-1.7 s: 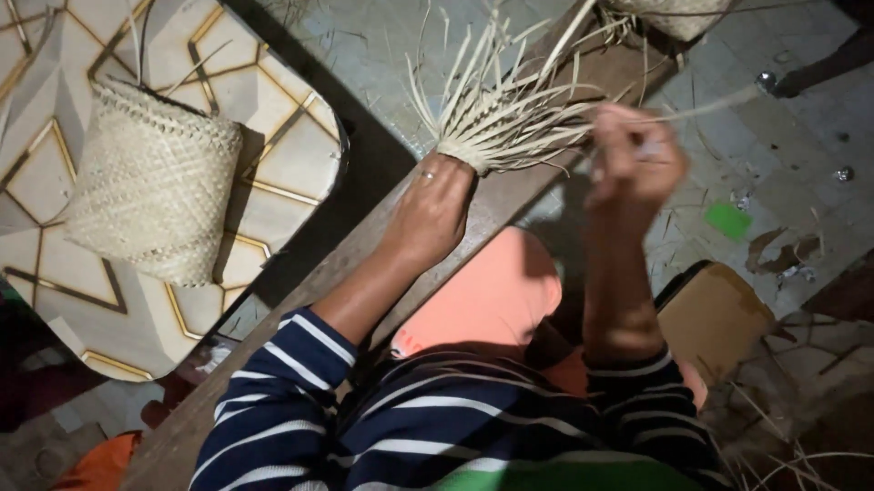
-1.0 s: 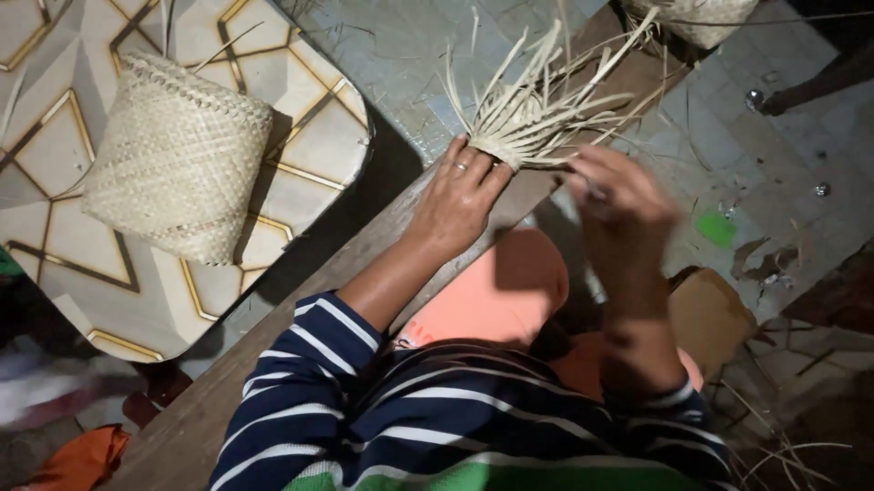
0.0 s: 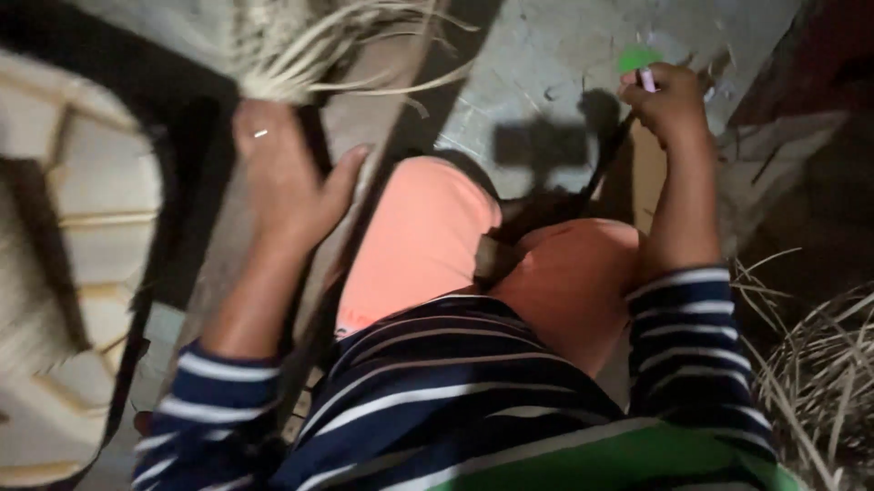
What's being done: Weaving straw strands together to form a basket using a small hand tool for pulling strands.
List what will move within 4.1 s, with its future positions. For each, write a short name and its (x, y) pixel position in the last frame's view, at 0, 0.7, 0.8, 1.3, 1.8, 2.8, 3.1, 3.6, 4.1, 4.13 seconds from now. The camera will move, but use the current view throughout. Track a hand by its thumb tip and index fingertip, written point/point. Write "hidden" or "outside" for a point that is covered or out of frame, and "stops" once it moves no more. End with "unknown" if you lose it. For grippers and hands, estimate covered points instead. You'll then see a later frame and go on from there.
small unfinished straw basket: (284, 57) (309, 60) (306, 53) (303, 67) (322, 58) (324, 75) (308, 85) (339, 183) (282, 252) (279, 254)
small lilac-handled weaving tool: (646, 79) (559, 164) (552, 164) (540, 166) (543, 174) (535, 108) (555, 80) (543, 256) (460, 281) (460, 280)
loose straw strand: hidden hidden hidden hidden hidden (518, 114) outside (460, 199) (411, 268) (411, 268)
left hand: (359, 146)/(286, 90) (380, 157)/(343, 113) (384, 153)/(346, 108) (378, 152)/(335, 108) (392, 147)/(347, 94) (389, 163)/(347, 112) (363, 164)/(336, 127) (334, 205)/(319, 186) (316, 262)/(317, 239) (310, 264)/(314, 242)
right hand: (619, 85)/(622, 83) (567, 161)/(568, 157) (560, 166)/(562, 162) (544, 168)/(544, 166) (531, 177)/(536, 171) (523, 107)/(524, 105) (524, 67)/(522, 67) (481, 240)/(488, 239) (416, 283)/(423, 283) (416, 282)/(424, 284)

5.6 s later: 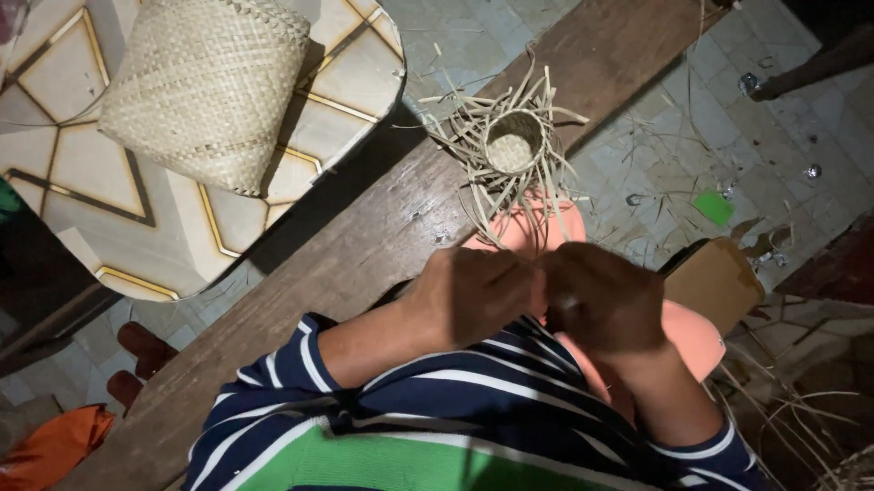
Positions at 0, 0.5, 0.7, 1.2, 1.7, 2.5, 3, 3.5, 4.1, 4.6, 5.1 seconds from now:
small unfinished straw basket: (511, 145) (511, 145) (511, 145) (511, 145) (498, 168) (515, 188) (515, 189) (509, 188) (514, 166) (495, 148) (497, 149)
small lilac-handled weaving tool: hidden hidden hidden hidden (560, 168) (595, 212) (588, 207) (579, 210) (563, 189) (548, 177) (546, 198)
loose straw strand: (535, 252) (529, 252) (515, 250) (500, 247) (460, 279) (395, 332) (406, 320) (407, 320) (436, 269) (460, 226) (324, 228)
left hand: (529, 290)/(506, 292) (527, 283)/(507, 279) (467, 245)/(473, 232) (464, 201)/(484, 210) (501, 210)/(486, 139) (543, 260)/(534, 161) (524, 242)/(519, 153) (493, 235)/(520, 160) (480, 193)/(505, 138) (449, 216)/(465, 214) (439, 230)/(439, 224)
right hand: (559, 280)/(555, 259) (615, 265)/(598, 239) (580, 273)/(570, 245) (532, 249)/(539, 261) (531, 164)/(552, 179) (549, 196)/(552, 209) (550, 196)/(546, 197) (535, 207)/(536, 211) (532, 183)/(531, 193) (522, 169)/(525, 190) (519, 178)/(516, 198)

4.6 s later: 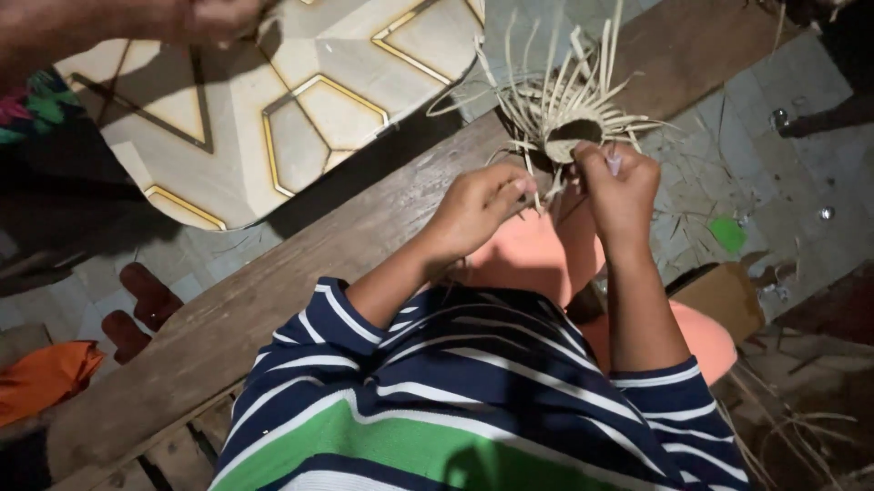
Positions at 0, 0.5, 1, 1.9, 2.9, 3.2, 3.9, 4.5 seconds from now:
small unfinished straw basket: (568, 125) (577, 125) (592, 97) (577, 96) (580, 116) (586, 117) (578, 103) (580, 100)
small lilac-handled weaving tool: (613, 162) (613, 181) (620, 162) (610, 150) (617, 166) (615, 175) (607, 170) (600, 162)
loose straw strand: (530, 194) (389, 179) (386, 167) (444, 145) (454, 177) (446, 176) (445, 162) (445, 150)
left hand: (523, 182)/(536, 183) (503, 198)/(503, 193) (535, 198)/(531, 203) (555, 173)/(551, 175) (563, 223)/(568, 197) (560, 149)/(541, 134) (558, 138)/(542, 123) (558, 146)/(534, 118)
right hand: (588, 151)/(588, 173) (588, 158)/(583, 177) (591, 137)/(586, 149) (582, 132)/(581, 163) (588, 148)/(582, 172) (586, 153)/(581, 184) (573, 159)/(590, 118) (569, 148)/(574, 159)

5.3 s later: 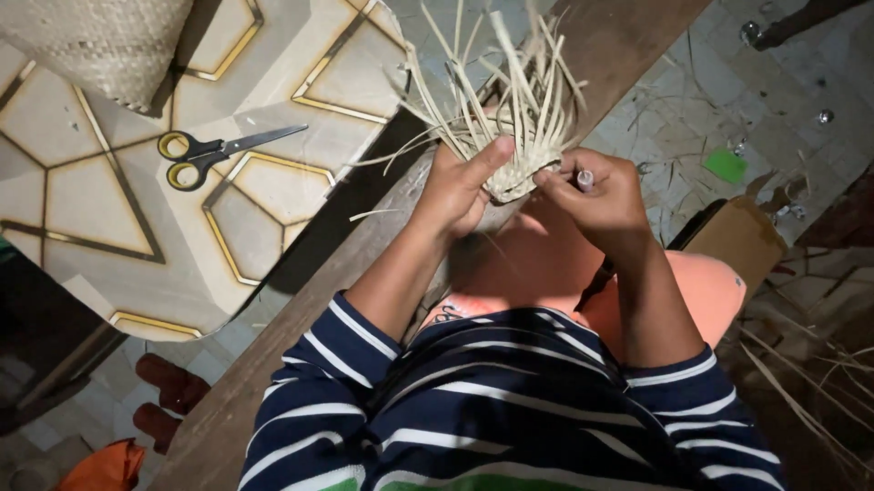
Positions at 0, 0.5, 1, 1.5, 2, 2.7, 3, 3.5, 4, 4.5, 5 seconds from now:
small unfinished straw basket: (519, 150) (533, 169) (525, 150) (521, 153) (522, 152) (526, 169) stops
small lilac-handled weaving tool: (584, 179) (605, 199) (595, 199) (584, 185) (587, 194) (539, 206) (536, 205) stops
left hand: (514, 134)/(504, 121) (518, 139)/(511, 127) (507, 138)/(499, 129) (496, 125)/(502, 131) (493, 123)/(468, 143) (514, 141)/(471, 167) (515, 144)/(481, 139) (515, 143)/(473, 135) (516, 143)/(491, 135) (513, 143)/(464, 131) (520, 147)/(461, 130)
right hand: (538, 175)/(551, 179) (534, 188)/(554, 206) (540, 202)/(550, 197) (532, 184)/(551, 190) (561, 188)/(565, 175) (573, 219)/(541, 209) (572, 219)/(537, 208) (563, 217)/(535, 208) (577, 213)/(549, 214) (564, 209)/(536, 216) (545, 227)/(540, 253)

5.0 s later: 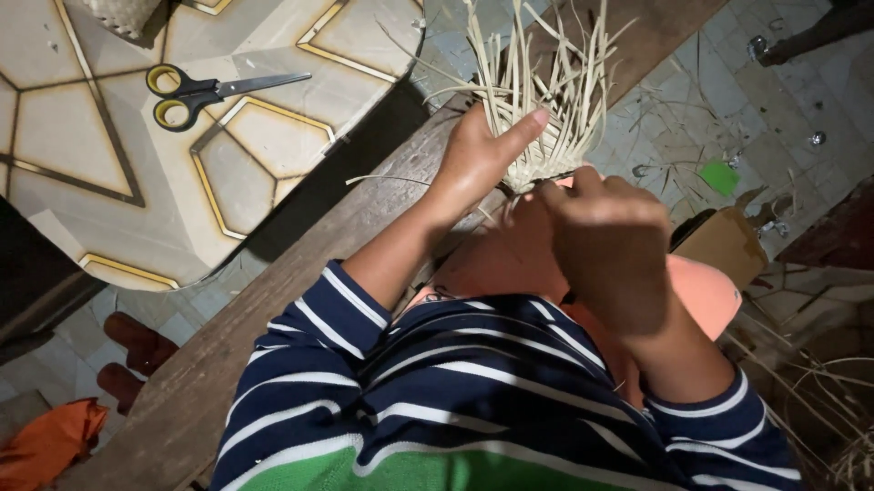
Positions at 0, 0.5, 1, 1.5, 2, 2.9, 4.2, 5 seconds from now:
small unfinished straw basket: (544, 146) (532, 136) (530, 134) (530, 125) (537, 100) (525, 106) (531, 111) (540, 111)
small lilac-handled weaving tool: (543, 179) (540, 176) (537, 176) (541, 165) (574, 153) (541, 146) (537, 152) (556, 157)
left hand: (541, 115)/(476, 99) (534, 104)/(531, 109) (529, 101)/(529, 111) (514, 89)/(521, 106) (519, 147)/(482, 75) (516, 139)/(487, 92) (514, 144)/(488, 92) (499, 80)/(533, 83)
right hand: (558, 202)/(550, 228) (565, 180)/(547, 182) (538, 182)/(532, 169) (549, 170)/(539, 158) (551, 170)/(546, 145) (543, 154)/(539, 138) (545, 160)/(534, 145) (563, 159)/(552, 145)

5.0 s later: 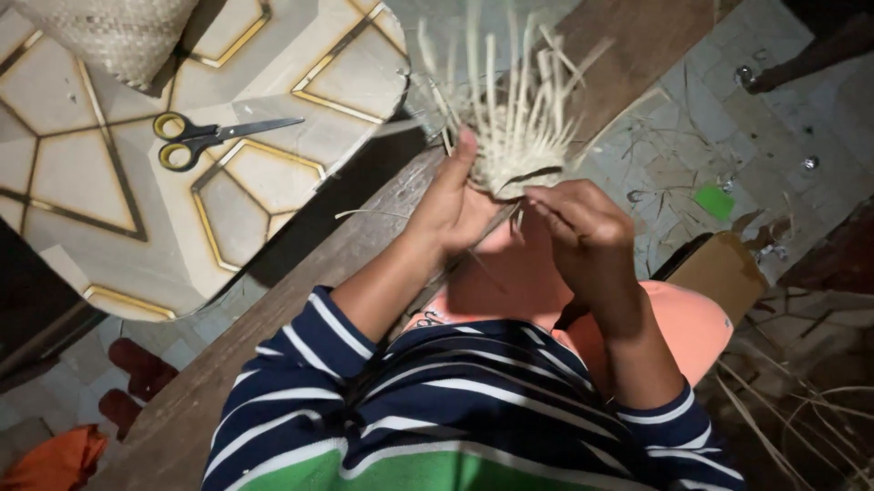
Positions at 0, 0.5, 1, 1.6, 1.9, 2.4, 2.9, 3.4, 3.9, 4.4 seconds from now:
small unfinished straw basket: (516, 153) (481, 165) (479, 168) (481, 167) (482, 170) (485, 170) (486, 168) (484, 170) (479, 168) (508, 165)
small lilac-handled weaving tool: (530, 196) (490, 205) hidden hidden hidden hidden hidden hidden hidden hidden
loose straw strand: (385, 213) (374, 214) (378, 214) (378, 215) (378, 215) (380, 213) (378, 214) (378, 214) (377, 213) (440, 239)
left hand: (475, 126)/(510, 126) (447, 120)/(484, 128) (451, 126)/(476, 137) (451, 133)/(479, 135) (450, 134)/(479, 136) (448, 133)/(478, 138) (456, 131)/(483, 138) (461, 132)/(487, 145) (455, 134)/(480, 140) (465, 144)/(490, 128)
right hand: (537, 198)/(525, 185) (496, 218)/(487, 202) (486, 229)/(479, 211) (483, 227)/(478, 214) (485, 229)/(481, 220) (495, 232)/(488, 220) (510, 231)/(493, 220) (510, 224)/(490, 227) (499, 218)/(485, 226) (541, 215)/(521, 209)

